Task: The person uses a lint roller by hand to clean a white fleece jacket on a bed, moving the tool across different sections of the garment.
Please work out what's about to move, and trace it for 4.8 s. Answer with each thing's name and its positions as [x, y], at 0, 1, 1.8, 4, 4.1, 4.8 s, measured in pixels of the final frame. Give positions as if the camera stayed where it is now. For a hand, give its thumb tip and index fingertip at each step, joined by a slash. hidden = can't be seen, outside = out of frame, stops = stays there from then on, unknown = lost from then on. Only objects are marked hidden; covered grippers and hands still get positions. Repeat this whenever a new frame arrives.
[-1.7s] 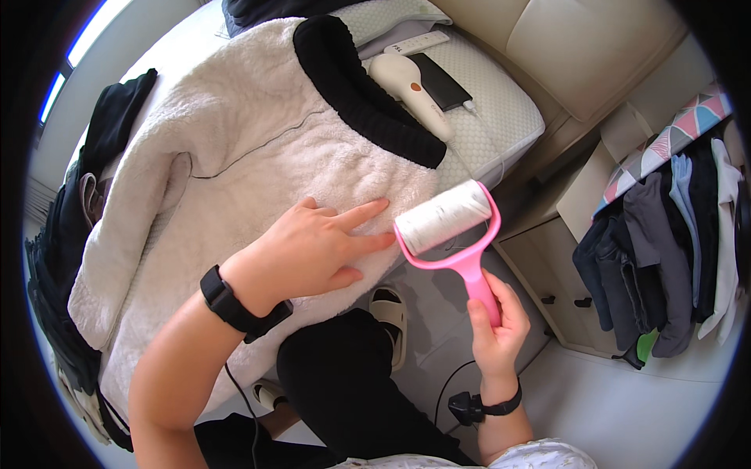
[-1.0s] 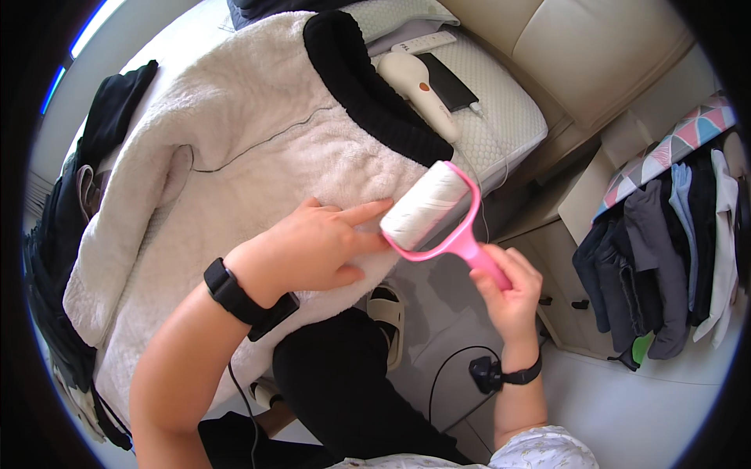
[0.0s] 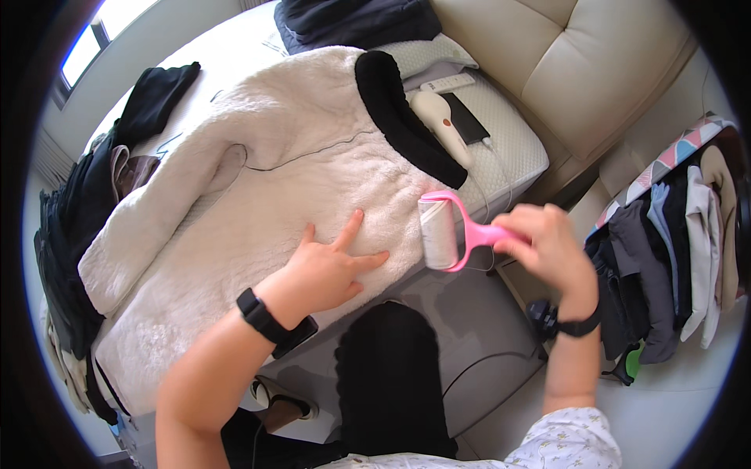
pink lint roller: [458, 233] [428, 218] [438, 189] [417, 215] [442, 182] [413, 219]
left hand: [352, 288]/[380, 259] [360, 279]/[397, 250] [362, 272]/[401, 248] [362, 289]/[399, 261] [361, 282]/[398, 252] [382, 305]/[400, 267]
right hand: [497, 249]/[505, 232] [453, 214]/[455, 196] [450, 177]/[457, 165] [434, 203]/[445, 185] [452, 180]/[469, 160] [459, 242]/[452, 211]

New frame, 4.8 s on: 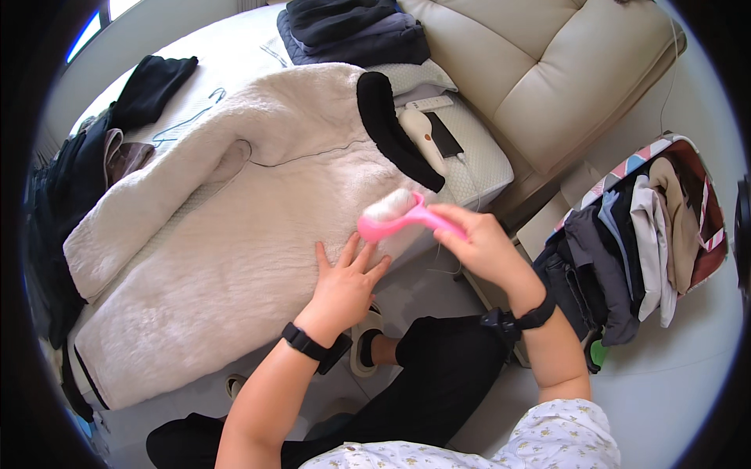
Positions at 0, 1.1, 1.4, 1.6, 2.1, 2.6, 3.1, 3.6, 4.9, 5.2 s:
pink lint roller: [404, 216] [428, 200] [407, 223] [425, 209] [409, 223] [477, 180] [425, 209] [416, 214] [426, 204] [423, 206]
right hand: [441, 235]/[435, 210] [449, 202]/[462, 187] [439, 216]/[448, 195] [444, 210]/[451, 191] [439, 219]/[446, 197] [503, 193]/[516, 189] [453, 221]/[463, 216] [445, 227]/[455, 220] [440, 220]/[452, 209] [441, 212]/[447, 211]

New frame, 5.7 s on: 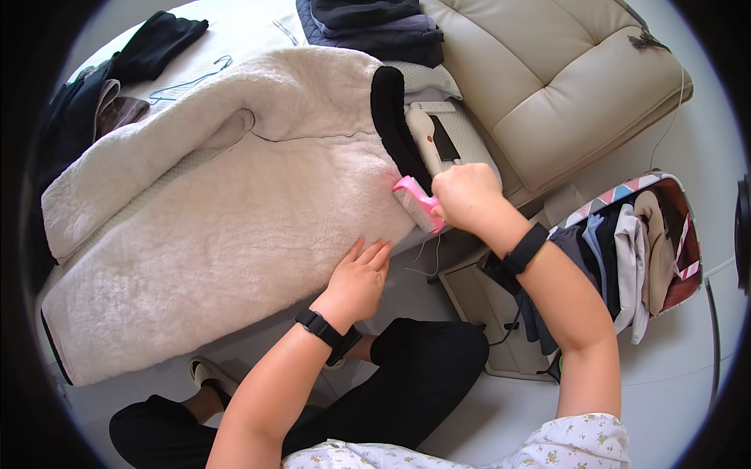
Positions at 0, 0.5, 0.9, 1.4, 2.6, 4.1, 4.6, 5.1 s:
pink lint roller: [420, 203] [408, 210] [412, 206] [395, 227] [392, 162] [403, 167] stops
right hand: [429, 217]/[440, 208] [424, 211]/[427, 204] [421, 218]/[430, 205] [416, 230]/[422, 220] [401, 205]/[411, 196] [406, 219]/[414, 204] stops

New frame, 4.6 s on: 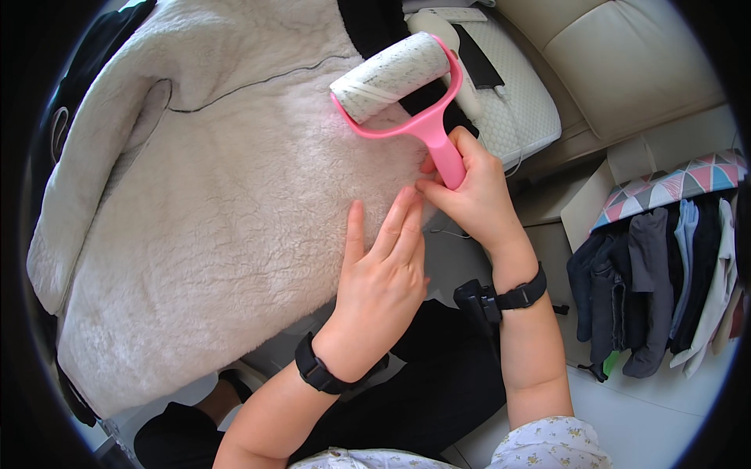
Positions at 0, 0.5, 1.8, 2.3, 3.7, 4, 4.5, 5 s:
pink lint roller: [408, 103] [413, 103] [404, 104] [494, 197] [434, 189] [433, 189] [549, 180] [442, 300]
left hand: [414, 279]/[412, 222] [412, 282]/[411, 223] [418, 284]/[415, 229] [406, 288]/[414, 232] [392, 281]/[403, 221] [389, 284]/[401, 222] [387, 290]/[400, 224] [311, 297]/[335, 261]
right hand: [423, 180]/[438, 158] [425, 184]/[437, 161] [420, 182]/[439, 157] [529, 244]/[542, 224] [460, 228]/[488, 206] [460, 227]/[487, 208] [573, 217]/[589, 199] [490, 359]/[502, 313]

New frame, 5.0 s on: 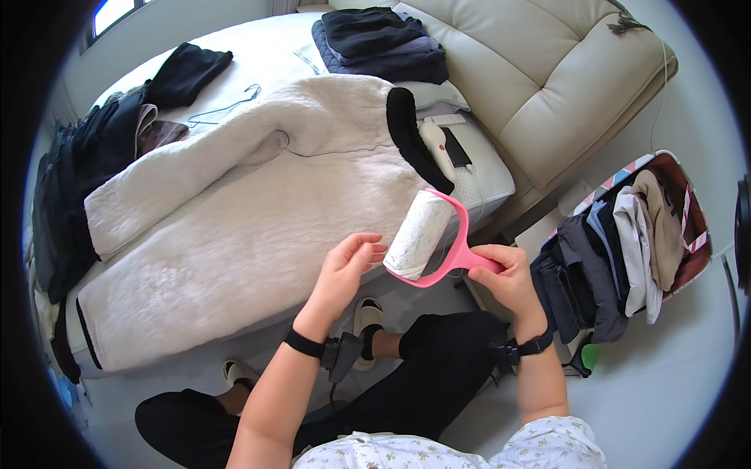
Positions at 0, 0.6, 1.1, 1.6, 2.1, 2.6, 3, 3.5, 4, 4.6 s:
pink lint roller: [437, 245] [390, 250] [429, 228] [458, 208] [391, 187] [452, 234] [371, 199] [114, 208] [159, 199] [227, 147]
white fleece pants with black trim: [270, 189] [270, 189] [270, 189] [270, 189] [270, 189] [270, 189] [270, 189] [270, 189] [251, 224] [255, 214]
left hand: [374, 247]/[383, 239] [373, 253]/[357, 225] [409, 232]/[395, 210] [384, 262]/[386, 222] [381, 283]/[394, 233] [378, 284]/[368, 234] [140, 271]/[132, 252] [85, 244]/[92, 239] [108, 234]/[115, 235] [110, 244]/[117, 246]
right hand: [463, 274]/[467, 256] [415, 281]/[421, 268] [450, 256]/[453, 243] [474, 234]/[472, 225] [410, 215]/[411, 194] [473, 259]/[470, 248] [408, 234]/[406, 213] [129, 202]/[130, 191] [169, 177]/[173, 170] [229, 142]/[234, 131]

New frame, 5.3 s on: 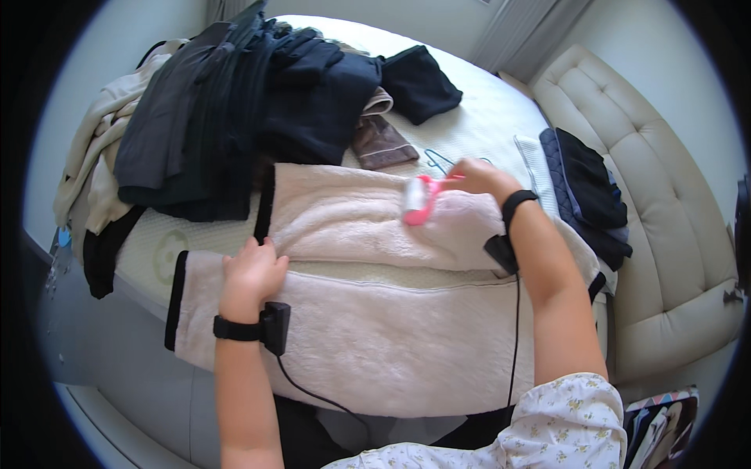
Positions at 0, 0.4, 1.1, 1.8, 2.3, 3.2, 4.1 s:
pink lint roller: [425, 197] [515, 233] [380, 232] [389, 223] [344, 238] [427, 237] [542, 238]
left hand: [285, 259]/[268, 244] [279, 261]/[264, 243] [266, 258]/[269, 241] [273, 262]/[280, 252] stops
right hand: [456, 192]/[465, 189] [525, 226]/[534, 220] [395, 234]/[404, 221] [403, 224]/[412, 209] [361, 241]/[374, 228] [447, 234]/[457, 220] [548, 224]/[547, 211]

